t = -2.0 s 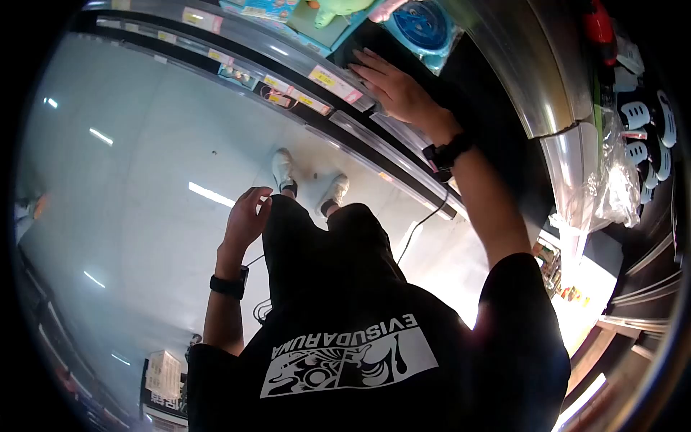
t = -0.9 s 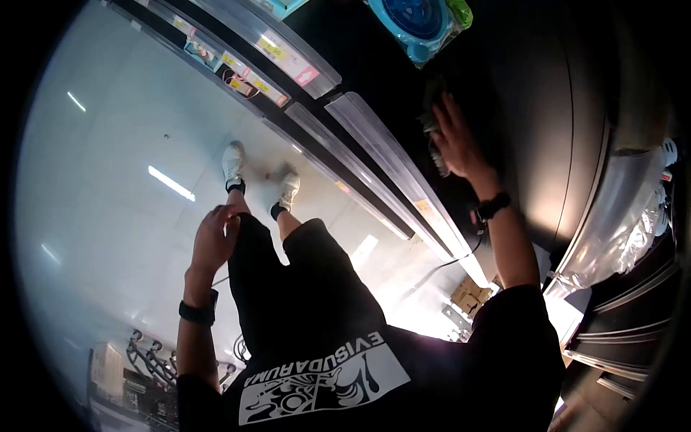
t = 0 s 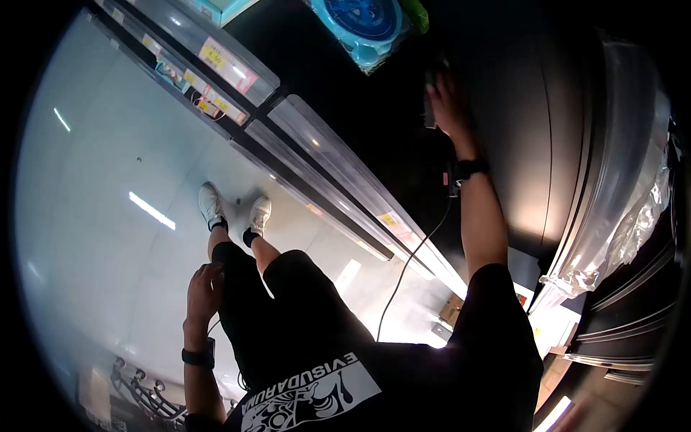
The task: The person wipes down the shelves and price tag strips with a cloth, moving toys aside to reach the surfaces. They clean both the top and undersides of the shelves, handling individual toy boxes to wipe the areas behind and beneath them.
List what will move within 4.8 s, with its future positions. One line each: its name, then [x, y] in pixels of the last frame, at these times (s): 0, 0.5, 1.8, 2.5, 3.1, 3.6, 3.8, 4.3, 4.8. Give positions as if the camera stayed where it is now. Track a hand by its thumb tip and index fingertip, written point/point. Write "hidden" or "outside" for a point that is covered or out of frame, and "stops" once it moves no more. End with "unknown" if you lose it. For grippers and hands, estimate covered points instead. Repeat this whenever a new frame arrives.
dark gray cleaning cloth: [435, 92] [454, 122] [487, 243] [480, 267] [469, 253] [467, 247] [479, 270] [478, 271] [487, 254]
left hand: [219, 273]/[219, 264] [223, 279]/[224, 271] [286, 330]/[284, 321] [333, 320]/[331, 312] [341, 324]/[339, 316] [383, 335]/[380, 328] [384, 335]/[381, 327] [389, 335]/[385, 328] [383, 335]/[381, 329]
right hand: [426, 88]/[430, 66] [443, 115]/[453, 100] [485, 222]/[488, 215] [476, 256]/[479, 250] [467, 266]/[475, 257] [454, 263]/[461, 252] [470, 278]/[477, 269] [471, 275]/[479, 266] [476, 253]/[485, 242]

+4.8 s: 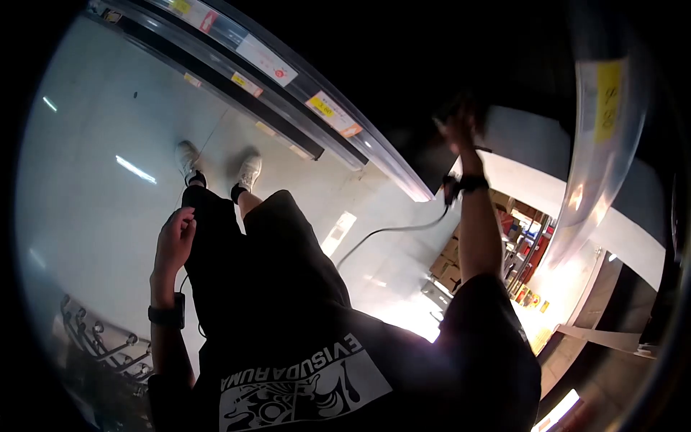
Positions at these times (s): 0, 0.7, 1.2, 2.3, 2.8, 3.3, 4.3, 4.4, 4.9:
dark gray cleaning cloth: [456, 119] [444, 65] [461, 89] [570, 231] [602, 75] outside hidden hidden hidden
left hand: [193, 219]/[191, 207] [167, 223]/[165, 212] [183, 230]/[180, 219] [143, 88]/[151, 53] unknown
right hand: [434, 117]/[447, 96] [427, 46]/[439, 37] [458, 75]/[472, 71] [584, 248]/[588, 236] [594, 44]/[587, 38] [596, 6]/outside unknown

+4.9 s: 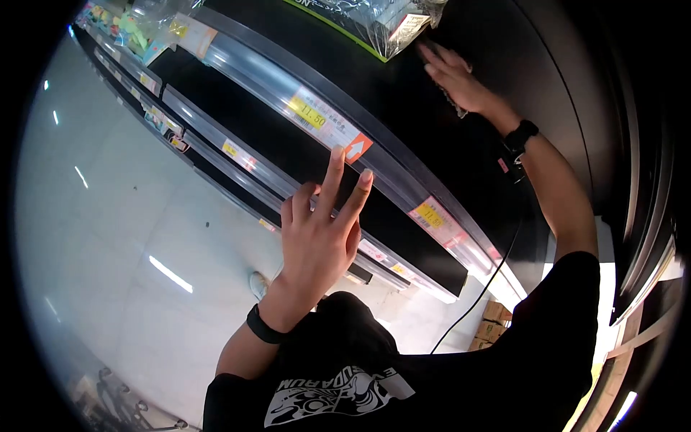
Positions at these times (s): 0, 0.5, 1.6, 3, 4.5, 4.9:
dark gray cleaning cloth: [445, 73] [422, 90] [508, 148] [542, 243] [410, 109] [282, 21]
left hand: [348, 215]/[370, 175] [345, 214]/[370, 175] [346, 208]/[365, 176] [343, 205]/[356, 174] [264, 155]/[263, 95] [238, 106]/[238, 55]
right hand: [430, 67]/[424, 42] [429, 110]/[407, 76] [510, 169]/[507, 144] [541, 231]/[541, 219] [445, 168]/[415, 119] [312, 74]/[297, 31]

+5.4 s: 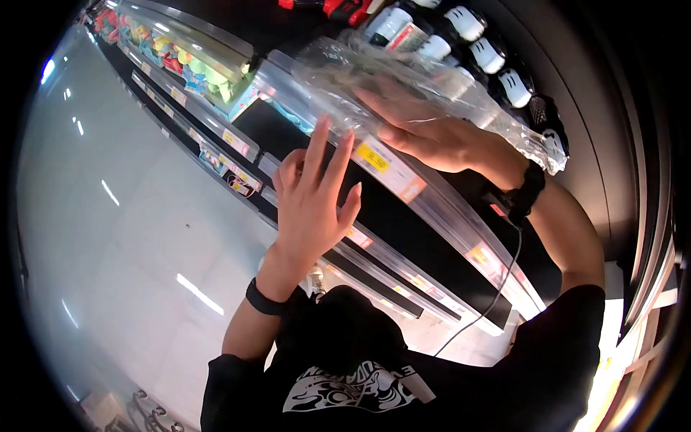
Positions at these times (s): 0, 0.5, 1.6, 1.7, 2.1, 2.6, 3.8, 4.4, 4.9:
dark gray cleaning cloth: [351, 89] [296, 37] [344, 57] [317, 37] [305, 30] [520, 229] [380, 305] [339, 212] [244, 145]
left hand: [352, 182]/[344, 132] [309, 151]/[299, 96] [262, 111]/[238, 65] [264, 111]/[240, 65] [266, 110]/[243, 62] [268, 105]/[244, 61] [234, 229]/[233, 199] [233, 289]/[229, 277] [224, 270]/[220, 261]
right hand: [381, 136]/[362, 83] [304, 70]/[311, 44] [348, 102]/[348, 74] [316, 76]/[325, 49] [312, 57]/[317, 36] [515, 227]/[522, 217] [382, 305]/[386, 296] [333, 212]/[345, 203] [244, 147]/[243, 137]

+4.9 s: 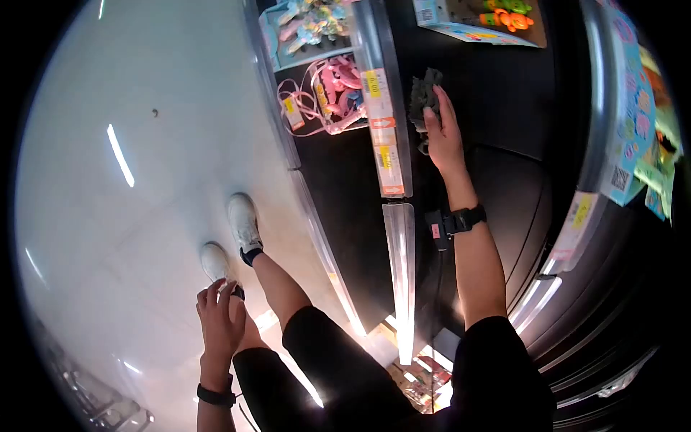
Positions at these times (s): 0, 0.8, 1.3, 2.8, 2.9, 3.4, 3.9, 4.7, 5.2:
dark gray cleaning cloth: [425, 103] [426, 233] [431, 143] [464, 83] [459, 79] [398, 28] [468, 89] [459, 153] [449, 199]
blue display box of green and orange toys: [482, 19] [482, 19] [482, 19] [482, 19] [482, 19] [482, 19] [482, 19] outside [478, 17]
left hand: [240, 304]/[233, 281] [245, 297]/[247, 279] [254, 292]/[255, 275] [167, 296]/[168, 288] [169, 297]/[170, 290] [181, 299]/[182, 291] [178, 297]/[180, 290] [183, 301]/[185, 295] [178, 298]/[181, 294]
right hand: [426, 109]/[434, 88] [422, 245]/[425, 224] [433, 164]/[434, 139] [463, 60]/[472, 57] [460, 55]/[468, 54] [394, 30]/[395, 17] [474, 79]/[476, 68] [441, 9]/[471, 24] [458, 146]/[469, 133]

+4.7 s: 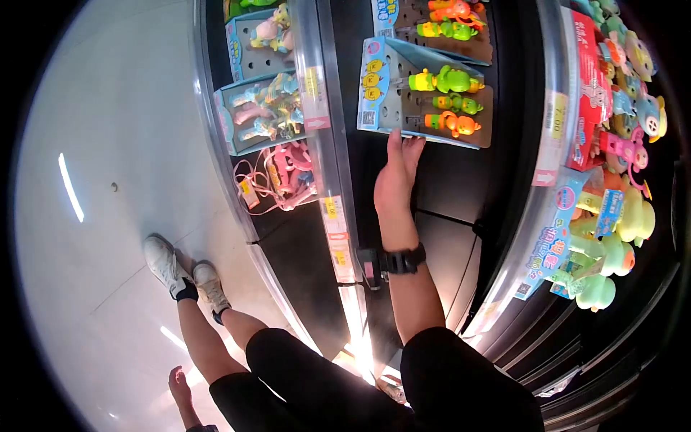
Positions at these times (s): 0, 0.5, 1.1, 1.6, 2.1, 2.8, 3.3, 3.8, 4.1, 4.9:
dark gray cleaning cloth: [400, 235] [392, 272] [401, 261] [383, 211] [387, 317] [389, 326] [388, 306] [385, 269] [383, 306] [365, 294]
left hand: [179, 369]/[179, 363] [177, 369]/[177, 364] [198, 367]/[194, 361] [178, 362]/[177, 359] [183, 367]/[182, 363] [212, 364]/[207, 356] [358, 306]/[365, 282] [357, 305]/[359, 282] [355, 304]/[361, 281] [278, 319]/[266, 304]
right hand: [396, 133]/[421, 132] [399, 229]/[410, 214] [400, 254]/[411, 246] [392, 205]/[399, 197] [387, 310]/[389, 309] [392, 310]/[395, 310] [385, 304]/[391, 297] [381, 267]/[385, 256] [386, 303]/[387, 293] [361, 289]/[365, 286]

